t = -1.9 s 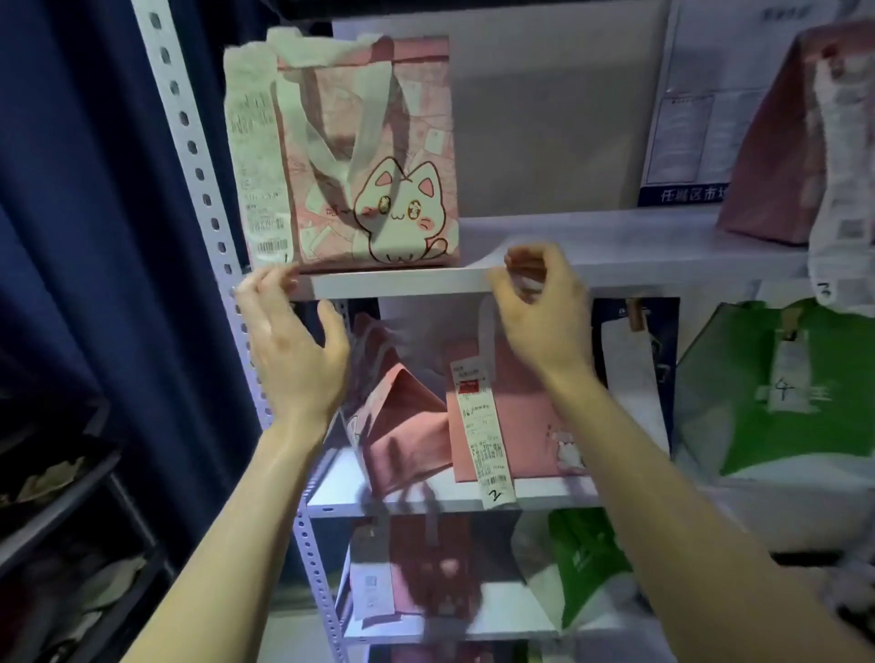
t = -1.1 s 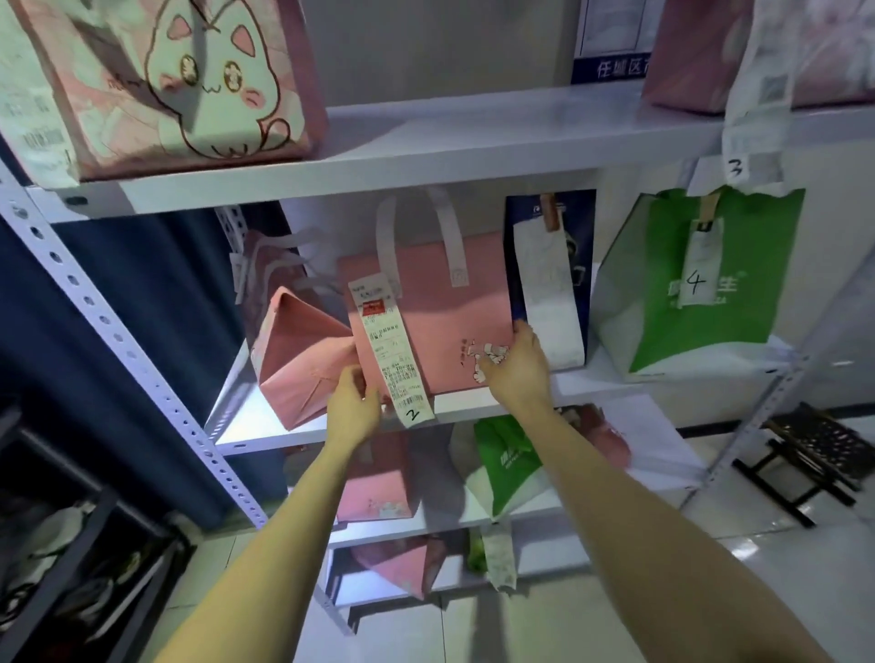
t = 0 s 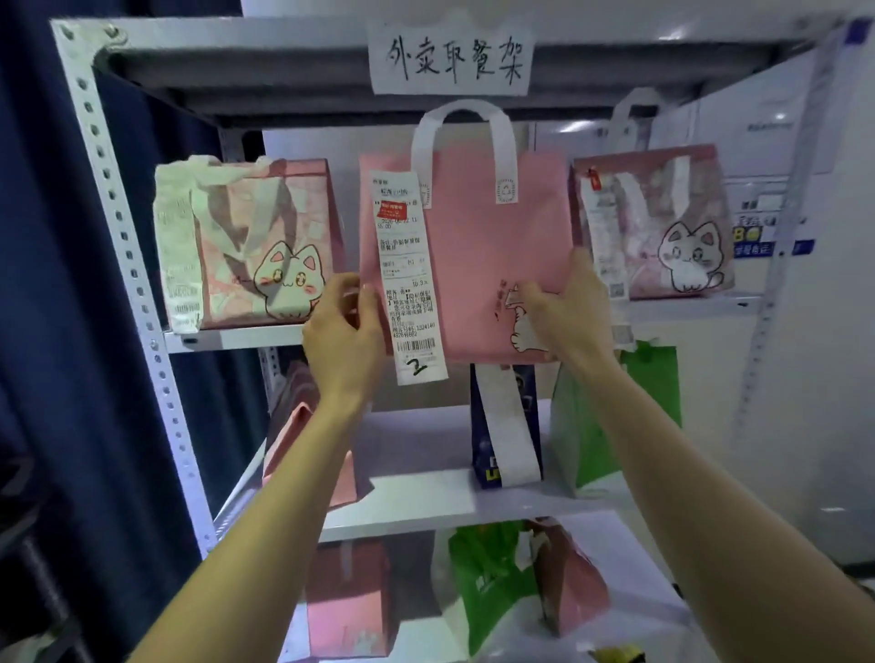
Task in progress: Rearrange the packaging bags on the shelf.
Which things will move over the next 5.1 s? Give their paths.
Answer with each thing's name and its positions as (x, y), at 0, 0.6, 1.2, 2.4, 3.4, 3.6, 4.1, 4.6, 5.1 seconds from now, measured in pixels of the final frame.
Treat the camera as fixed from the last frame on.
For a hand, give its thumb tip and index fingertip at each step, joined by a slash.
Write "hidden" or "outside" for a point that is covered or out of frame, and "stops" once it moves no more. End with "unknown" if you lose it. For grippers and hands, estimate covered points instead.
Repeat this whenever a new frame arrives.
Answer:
plain pink bag with receipt marked 2: (468, 257) (449, 237) (454, 237) (463, 283) stops
blue paper bag with long receipt: (506, 421) (506, 421) (506, 421) (506, 421) (504, 408) (501, 409) (414, 424) (395, 428) (397, 429)
pink cat-print bag with small printed label: (294, 431) (294, 431) (294, 431) (294, 431) (294, 431) (294, 431) (294, 431) (294, 431) (305, 453)
left hand: (367, 285)/(371, 290) (389, 280)/(378, 276) (403, 286)/(382, 259) (495, 587)/(486, 562) (481, 460)/(463, 437) (485, 459)/(461, 430) (404, 496)/(387, 459) (320, 473)/(319, 466) (259, 451)/(262, 453)
right hand: (526, 285)/(548, 264) (493, 273)/(506, 264) (518, 284)/(532, 271) (584, 585)/(575, 567) (528, 469)/(542, 434) (517, 461)/(541, 423) (436, 490)/(441, 464) (408, 458)/(445, 435) (340, 497)/(347, 485)

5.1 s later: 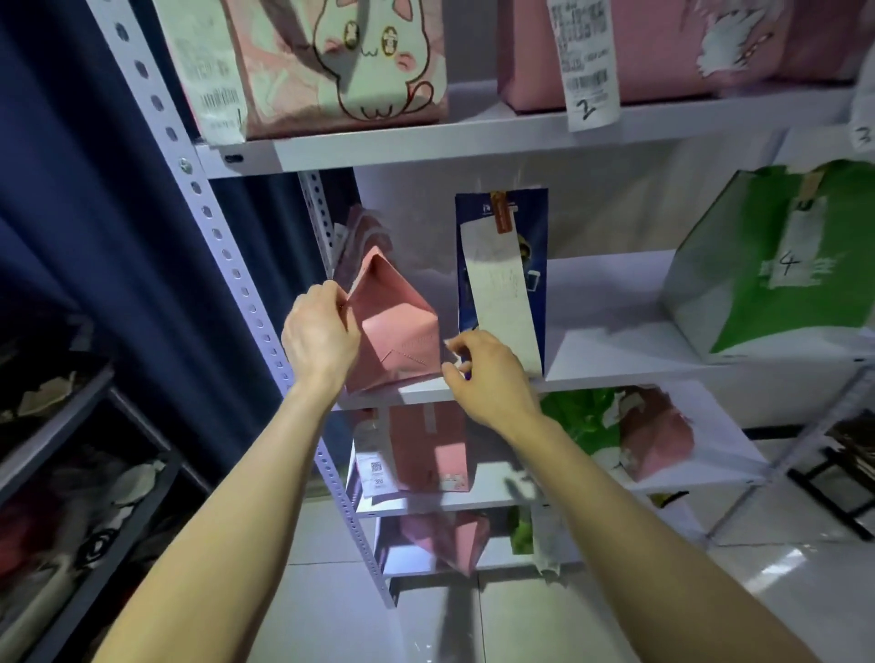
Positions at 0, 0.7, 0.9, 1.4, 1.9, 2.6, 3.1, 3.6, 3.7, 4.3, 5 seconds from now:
pink cat-print bag with small printed label: (387, 312) (437, 423) (534, 500) (629, 556) (638, 543) (741, 423) (861, 380) (800, 353) (773, 343) (725, 303) (711, 283)
green pizza bag marked 14: (779, 262) (779, 262) (779, 262) (779, 262) (779, 262) (779, 262) (773, 254) (688, 259) (649, 267) (599, 273) (615, 265)
left hand: (341, 309)/(345, 311) (356, 428)/(343, 415) (448, 501)/(420, 484) (571, 555)/(579, 547) (591, 518)/(593, 513) (728, 402)/(730, 384) (785, 291)/(760, 284) (684, 298)/(658, 283) (649, 298)/(624, 284) (599, 283)/(585, 263) (728, 314)/(719, 292)
right hand: (446, 362)/(449, 348) (549, 428)/(525, 409) (670, 492)/(648, 482) (859, 591)/(788, 587) (793, 565)/(785, 570) outside outside outside outside outside outside

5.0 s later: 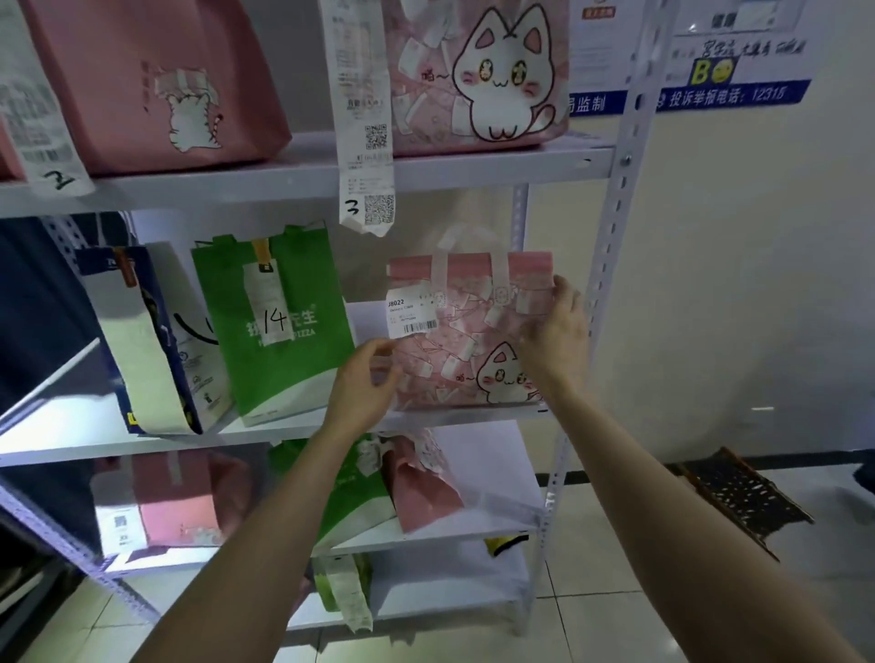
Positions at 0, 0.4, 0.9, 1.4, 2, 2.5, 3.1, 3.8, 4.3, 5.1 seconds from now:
blue paper bag with long receipt: (148, 340) (148, 340) (155, 335) (47, 351) (13, 364) stops
green pizza bag marked 14: (278, 324) (278, 324) (278, 324) (278, 324) (278, 324) (278, 324) (288, 321) (178, 337) (172, 338) (178, 367)
left hand: (399, 367)/(396, 344) (266, 368)/(268, 349) (140, 394)/(121, 364) (17, 427)/(18, 388) outside (223, 370)/(229, 370) (229, 357)/(224, 367) (99, 423)/(94, 381) (77, 420)/(62, 388) (224, 572)/(225, 566)
right hand: (524, 321)/(552, 284) (353, 358)/(347, 349) (177, 404)/(202, 365) (75, 416)/(93, 391) (107, 408)/(109, 394) (266, 402)/(268, 398) (336, 400)/(366, 386) (201, 414)/(228, 383) (196, 418)/(221, 388) (309, 561)/(308, 561)

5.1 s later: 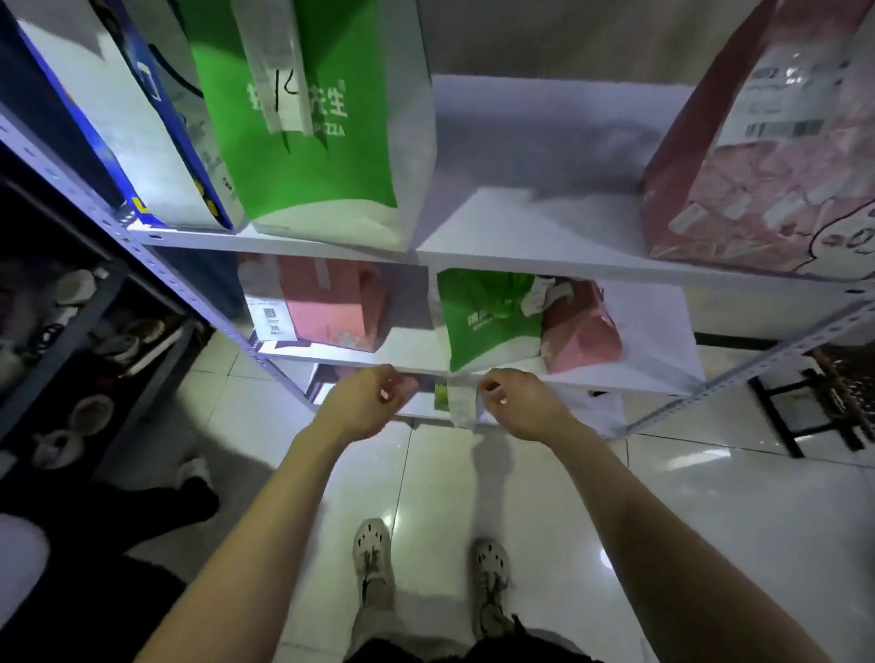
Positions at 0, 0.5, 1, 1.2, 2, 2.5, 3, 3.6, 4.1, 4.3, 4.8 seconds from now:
pink cat-print bag marked 34: (580, 325) (580, 325) (580, 325) (580, 325) (580, 325) (578, 323) (578, 343) (538, 445) (542, 405) (559, 310) (582, 172)
left hand: (407, 390)/(401, 383) (324, 423)/(325, 415) (282, 417)/(285, 410) (300, 404)/(302, 396) (538, 360)/(534, 342) (540, 307)/(533, 300) (518, 314)/(522, 303) (457, 342)/(455, 351) (440, 426)/(436, 393) (433, 329)/(439, 345) (457, 216)/(465, 229)
right hand: (490, 396)/(483, 394) (419, 415)/(413, 408) (380, 434)/(376, 430) (392, 435)/(392, 426) (614, 381)/(634, 361) (564, 382)/(559, 357) (593, 376)/(605, 361) (598, 415)/(600, 410) (661, 370)/(666, 370) (718, 282)/(744, 260) (711, 206)/(733, 130)

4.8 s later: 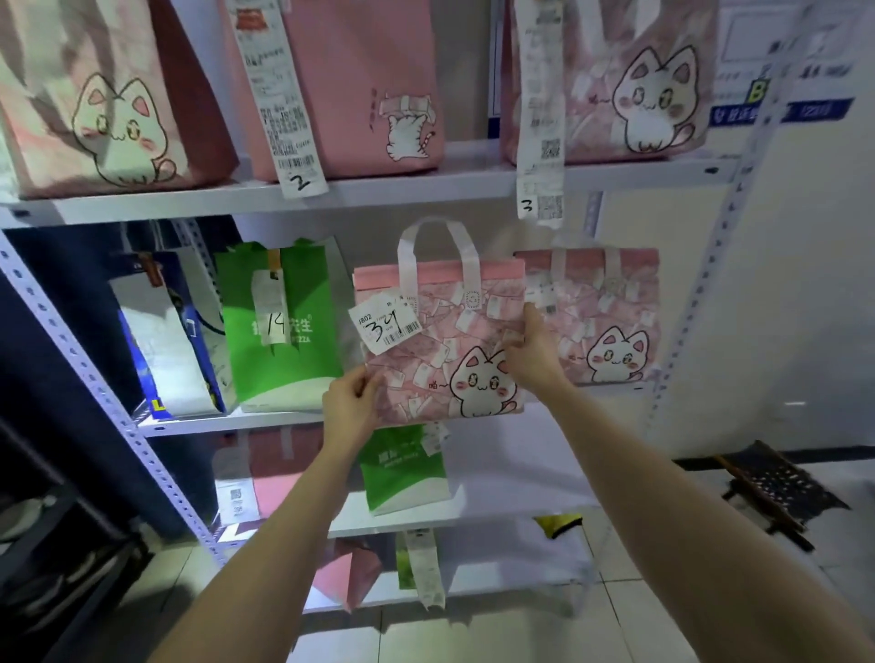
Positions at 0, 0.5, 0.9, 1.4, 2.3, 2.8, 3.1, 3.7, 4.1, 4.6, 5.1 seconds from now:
pink cat-print bag with small printed label: (592, 314) (592, 314) (592, 314) (589, 313) (603, 333) (654, 457) (571, 601) (523, 512) (526, 451) (520, 460) (518, 458)
pink cat-print bag marked 34: (440, 342) (456, 330) (453, 321) stops
left hand: (380, 376)/(386, 383) (402, 354)/(409, 356) (405, 350)/(376, 334) (535, 378)/(545, 345) (491, 410)/(488, 383) (515, 507)/(496, 457) (504, 591)/(489, 543) (476, 536)/(467, 478) (482, 478)/(474, 427) (489, 518)/(471, 480) (431, 454)/(427, 437)
right hand: (517, 349)/(514, 313) (521, 355)/(524, 319) (516, 346)/(523, 327) (633, 343)/(678, 318) (597, 385)/(601, 398) (694, 552)/(690, 560) (684, 635)/(684, 656) (596, 505)/(591, 505) (587, 455)/(584, 458) (578, 492)/(582, 481) (523, 410)/(528, 423)

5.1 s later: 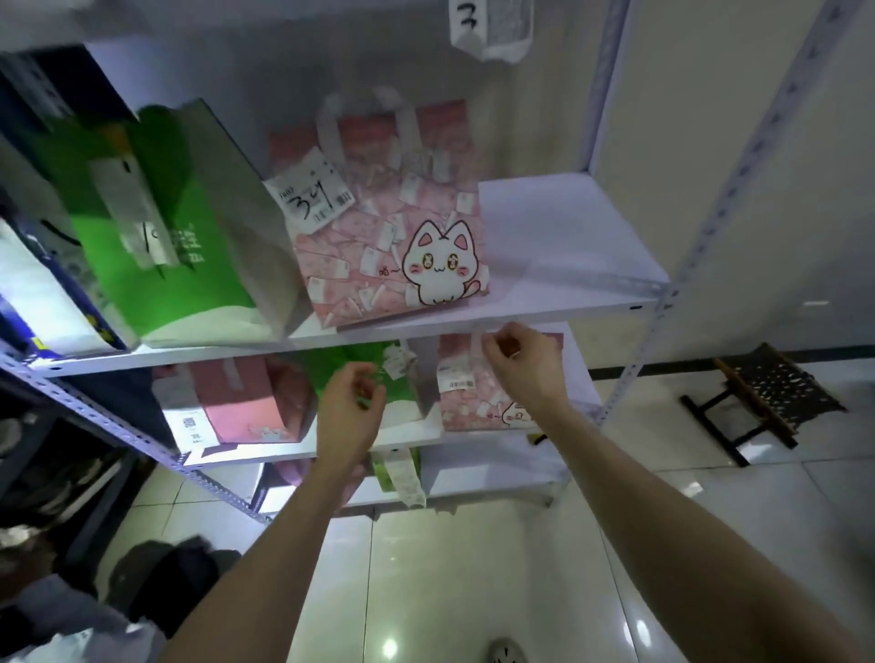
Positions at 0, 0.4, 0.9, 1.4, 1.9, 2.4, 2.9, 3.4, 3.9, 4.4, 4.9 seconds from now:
blue paper bag with long receipt: (48, 280) (48, 280) (48, 280) (48, 280) (48, 280) (48, 280) (48, 280) (48, 280) (41, 253) (38, 253) (31, 252)
green pizza bag marked 14: (167, 230) (167, 230) (167, 230) (167, 230) (167, 230) (167, 230) (205, 235) (175, 237) stops
pink cat-print bag marked 34: (383, 216) (386, 220) (443, 231) (444, 229) (446, 210) (459, 215) stops
left hand: (380, 390)/(375, 372) (362, 309)/(317, 263) (399, 305)/(370, 267) (399, 308)/(378, 283) (371, 314)/(338, 281) (175, 332)/(132, 304) (207, 352)/(174, 295) (166, 338)/(146, 300) (73, 360)/(29, 309) (74, 369)/(32, 305) (105, 417)/(102, 382)
right hand: (487, 340)/(493, 355) (438, 265)/(477, 229) (496, 302)/(519, 289) (499, 310)/(523, 288) (495, 290)/(526, 266) (273, 323)/(299, 298) (294, 326)/(314, 280) (264, 304)/(285, 274) (113, 352)/(130, 293) (112, 362)/(128, 313) (151, 400)/(160, 374)

